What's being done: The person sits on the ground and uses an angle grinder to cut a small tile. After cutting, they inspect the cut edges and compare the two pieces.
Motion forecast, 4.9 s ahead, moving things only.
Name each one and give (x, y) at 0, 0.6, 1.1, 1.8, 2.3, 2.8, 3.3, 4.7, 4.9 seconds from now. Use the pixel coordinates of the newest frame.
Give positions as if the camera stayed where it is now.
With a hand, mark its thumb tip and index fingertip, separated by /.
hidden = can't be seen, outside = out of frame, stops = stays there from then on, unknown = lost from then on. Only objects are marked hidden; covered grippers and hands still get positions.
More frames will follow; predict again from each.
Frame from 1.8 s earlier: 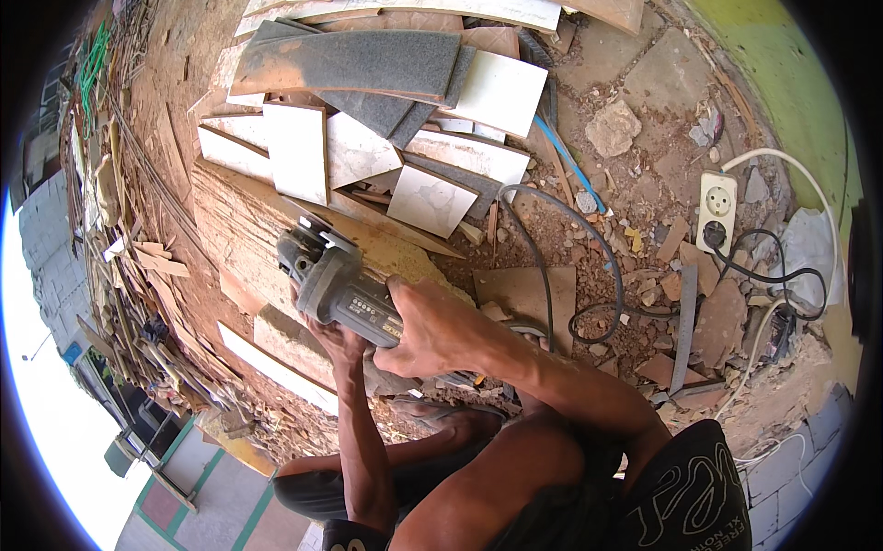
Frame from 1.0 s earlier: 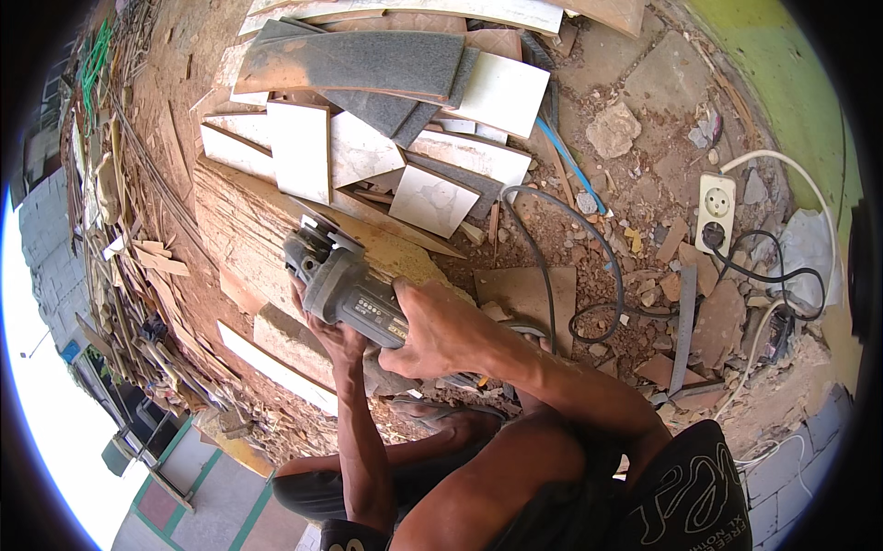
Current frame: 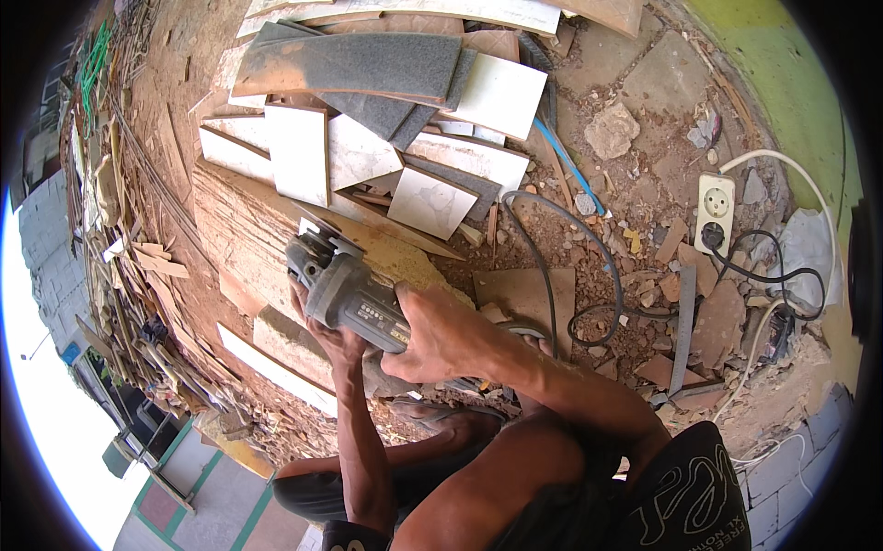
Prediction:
angle grinder: (353, 298) (347, 293) (352, 299) (234, 258) (122, 331) (111, 352) (112, 360) (341, 28) outside
small plain white square tile with brown back: (346, 247) (341, 244) (337, 251) (331, 262) (307, 267) (309, 272) (338, 262) (319, 275) (319, 275)
left hand: (356, 301)/(344, 279) (353, 303)/(341, 281) (354, 299)/(341, 277) (353, 282)/(304, 255) (261, 310)/(315, 270) (263, 317)/(304, 270) (372, 289)/(306, 273) (345, 308)/(314, 287) (359, 308)/(336, 287)
right hand: (394, 354)/(417, 321) (388, 349)/(412, 316) (394, 352)/(417, 321) (351, 295)/(353, 244) (350, 276)/(347, 218) (347, 279)/(341, 219) (352, 267)/(358, 210) (511, 104)/(548, 58) (539, 53)/(573, 7)

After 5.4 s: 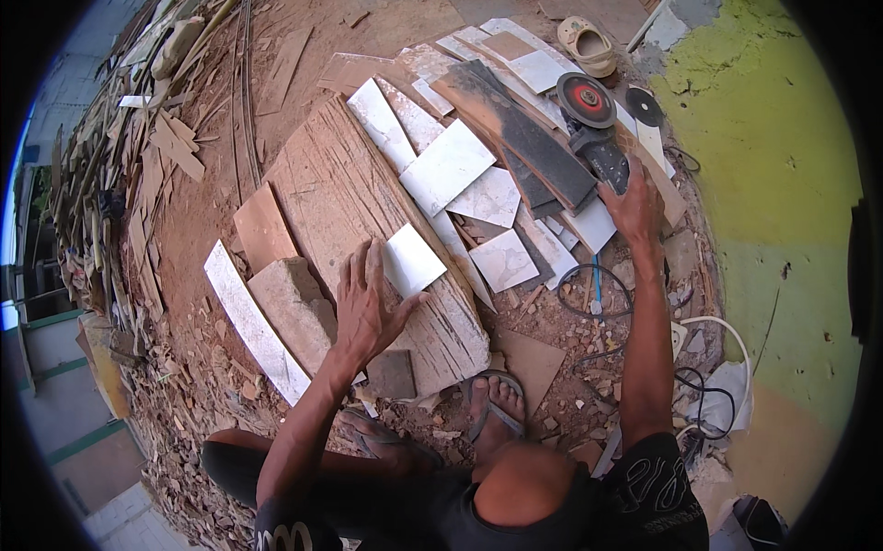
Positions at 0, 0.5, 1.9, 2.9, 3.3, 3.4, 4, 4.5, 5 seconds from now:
angle grinder: (597, 143) (599, 142) (606, 146) (603, 167) stops
small plain white square tile with brown back: (411, 260) (407, 255) (192, 356) (135, 339) (133, 351) (127, 355) (139, 388) (149, 410) (143, 401)
small marbled white square tile with dark back: (392, 373) (392, 373) (392, 373) (385, 373) (349, 346) (287, 330) (136, 363) (148, 351) (130, 373)
left hand: (419, 296)/(375, 241) (420, 279)/(378, 232) (229, 407)/(242, 261) (125, 342)/(148, 253) (130, 358)/(156, 262) (134, 370)/(152, 264) (163, 419)/(170, 270) (166, 437)/(187, 277) (159, 427)/(183, 275)
right hand: (604, 185)/(629, 155) (607, 193)/(630, 150) (618, 205)/(636, 159) (420, 370)/(413, 330) (383, 363)/(396, 287) (339, 357)/(355, 248) (248, 372)/(243, 182) (262, 341)/(237, 179) (224, 380)/(238, 204)

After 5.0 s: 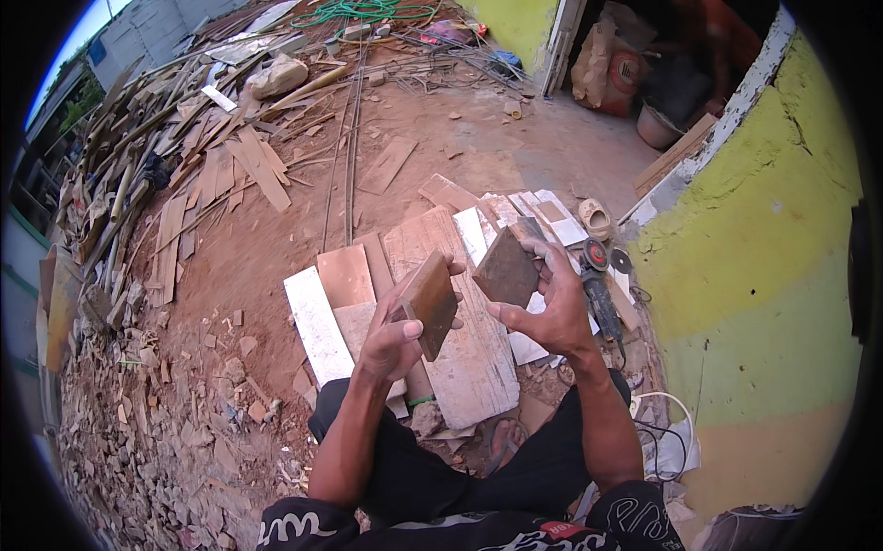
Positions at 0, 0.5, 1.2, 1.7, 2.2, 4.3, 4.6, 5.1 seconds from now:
small plain white square tile with brown back: (430, 303) (450, 291) (456, 298) (448, 296) (437, 294) (430, 302) (437, 290) (461, 306)
small marbled white square tile with dark back: (506, 270) (470, 293) (450, 299) (425, 298) (432, 283) (437, 282) (455, 274) (456, 295)
left hand: (420, 328)/(444, 259) (461, 338)/(451, 260) (462, 316)/(453, 272) (441, 285)/(456, 282) (413, 280)/(445, 275) (402, 290)/(441, 272) (415, 293)/(447, 264) (466, 331)/(457, 265)
right hand: (493, 309)/(520, 244) (475, 347)/(473, 266) (474, 323)/(458, 277) (508, 278)/(465, 271) (531, 250)/(476, 242) (542, 270)/(498, 234) (521, 287)/(487, 258) (490, 338)/(480, 264)

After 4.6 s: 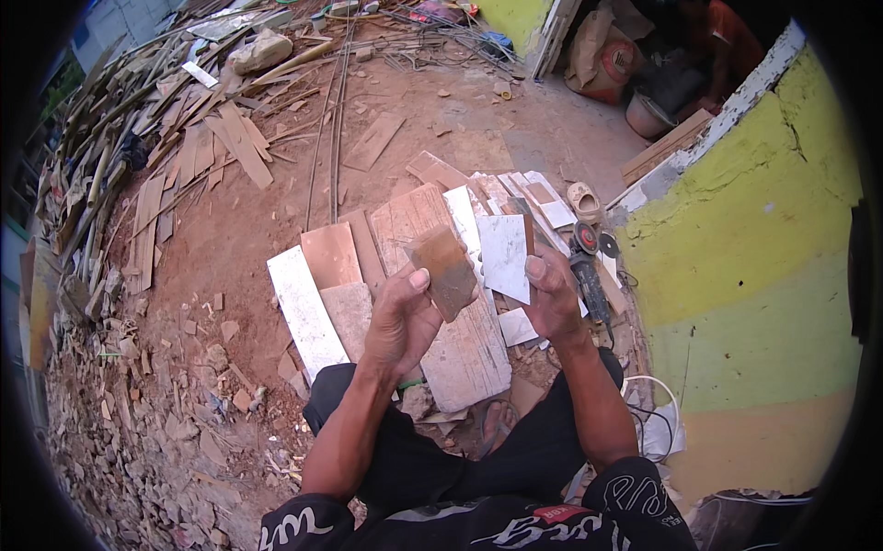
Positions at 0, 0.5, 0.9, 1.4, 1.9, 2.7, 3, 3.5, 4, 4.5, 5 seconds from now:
small plain white square tile with brown back: (443, 271) (467, 289) (459, 298) (443, 298) (441, 301) (420, 290) (422, 291) (427, 293) (432, 294) (436, 302) (431, 295)
small marbled white square tile with dark back: (504, 256) (488, 279) (517, 257) (475, 301) (473, 298) stops
left hand: (423, 275)/(451, 244) (475, 315)/(460, 245) (475, 300)/(457, 264) (432, 265)/(469, 268) (431, 269)/(473, 265) (411, 262)/(464, 263) (409, 262)/(459, 262) (412, 261)/(462, 259) (409, 255)/(473, 260) (408, 258)/(473, 261) (401, 259)/(466, 264)
right hand: (534, 270)/(492, 239) (501, 322)/(486, 245) (522, 307)/(514, 225) (488, 343)/(481, 260) (486, 342)/(480, 256) (479, 345)/(493, 246) (477, 342)/(491, 246) (483, 343)/(491, 245) (493, 340)/(492, 247) (491, 339)/(488, 248) (483, 343)/(485, 251)

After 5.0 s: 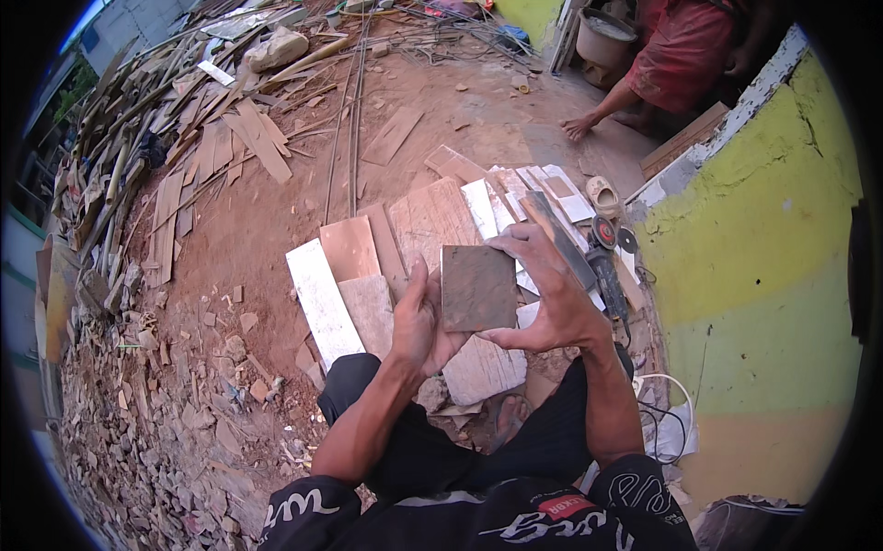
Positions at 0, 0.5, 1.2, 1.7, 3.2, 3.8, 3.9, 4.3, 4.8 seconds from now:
small plain white square tile with brown back: (443, 287) (434, 273) (459, 316) (475, 305) hidden hidden hidden hidden hidden
small marbled white square tile with dark back: (479, 288) (476, 268) (441, 272) (450, 268) (447, 270) (447, 266) stops
left hand: (412, 250)/(479, 256) (382, 268)/(452, 241) (357, 297)/(420, 235) (359, 291)/(433, 231) (369, 304)/(421, 233) (358, 290)/(423, 229) (356, 291)/(423, 229) (356, 289)/(423, 227) (388, 301)/(431, 227)
right hand: (494, 335)/(496, 242) (459, 315)/(511, 238) (417, 315)/(483, 256) (426, 305)/(488, 252) (419, 322)/(479, 250) (426, 312)/(485, 246) (427, 311)/(484, 247) stops

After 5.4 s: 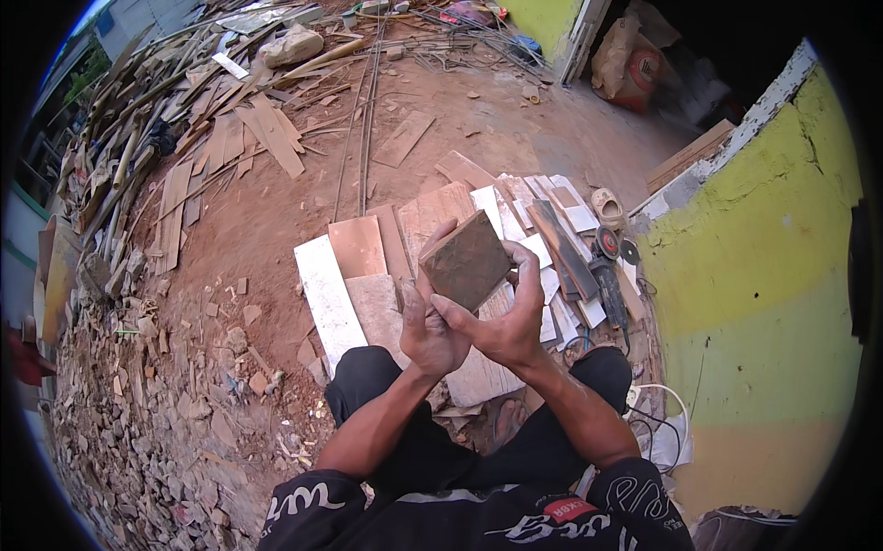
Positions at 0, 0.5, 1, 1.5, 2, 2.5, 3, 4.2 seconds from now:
small plain white square tile with brown back: hidden hidden (443, 265) (461, 285) (461, 276) (427, 266) (452, 276) (465, 273)
small marbled white square tile with dark back: (466, 262) (466, 261) (495, 249) (511, 267) (555, 246) (540, 259) (519, 289) (526, 277)
right hand: (442, 304)/(498, 245) (444, 303)/(498, 244) (479, 296)/(525, 222) (519, 315)/(535, 223) (577, 298)/(555, 218) (582, 225)/(522, 235) (550, 231)/(499, 275) (531, 315)/(532, 232)

